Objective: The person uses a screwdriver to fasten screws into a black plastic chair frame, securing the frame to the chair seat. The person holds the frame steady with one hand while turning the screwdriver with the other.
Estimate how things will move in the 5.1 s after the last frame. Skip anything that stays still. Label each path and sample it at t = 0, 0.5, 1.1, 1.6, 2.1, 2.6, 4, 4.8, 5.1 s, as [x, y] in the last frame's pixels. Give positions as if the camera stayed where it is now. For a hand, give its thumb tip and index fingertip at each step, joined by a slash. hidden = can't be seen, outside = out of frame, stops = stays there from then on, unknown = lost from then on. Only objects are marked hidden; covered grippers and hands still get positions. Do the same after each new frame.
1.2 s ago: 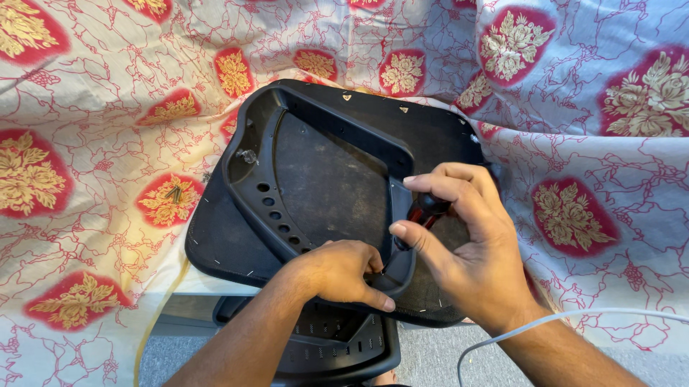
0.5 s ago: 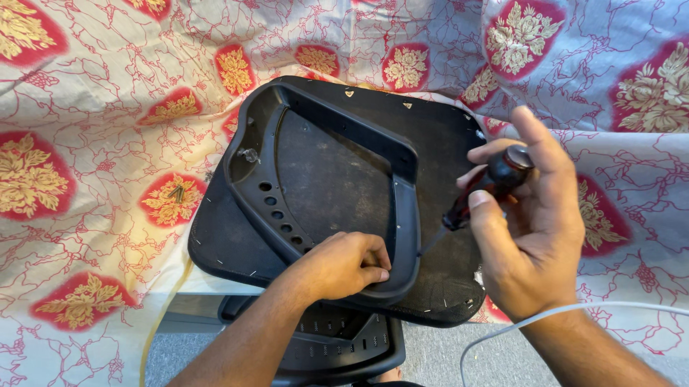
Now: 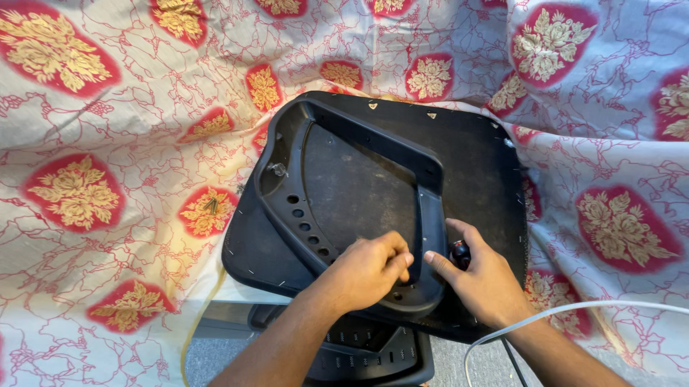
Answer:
black and red screwdriver: [462, 255] [470, 256] [473, 259] [471, 272] [431, 322] [513, 203] [409, 217] [402, 225] [400, 224]
black plastic armrest frame with holes: [310, 232] [322, 229] [324, 232] [334, 240] [306, 217] [309, 202] [300, 206] stops
left hand: [410, 254]/[404, 257] [233, 179]/[230, 179] [226, 171]/[223, 172] [307, 219]/[277, 180] [317, 162]/[316, 128] [400, 299]/[380, 271] [392, 306]/[376, 285] stops
right hand: [428, 256]/[451, 224] [438, 253]/[454, 226] [441, 257]/[456, 234] [438, 269]/[459, 241] [411, 336]/[406, 291] [523, 195]/[532, 167] [401, 220]/[403, 178] [390, 230]/[393, 190] [379, 233]/[382, 191]

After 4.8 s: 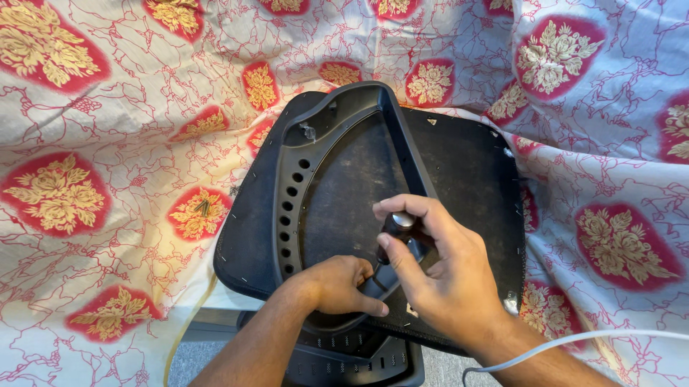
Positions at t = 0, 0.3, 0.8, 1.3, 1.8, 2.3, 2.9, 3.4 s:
left hand: [383, 315]/[365, 294] [382, 316]/[366, 296] [382, 315]/[366, 288] [382, 317]/[367, 297] [383, 267]/[393, 252] [399, 260]/[387, 242] [399, 257]/[397, 217] [405, 261]/[407, 238]
right hand: [381, 241]/[385, 200] [371, 243]/[374, 200] [398, 213]/[399, 211] [383, 233]/[388, 247] [391, 197]/[399, 233] [388, 191]/[387, 204] [389, 185]/[382, 210] [391, 190]/[373, 201]

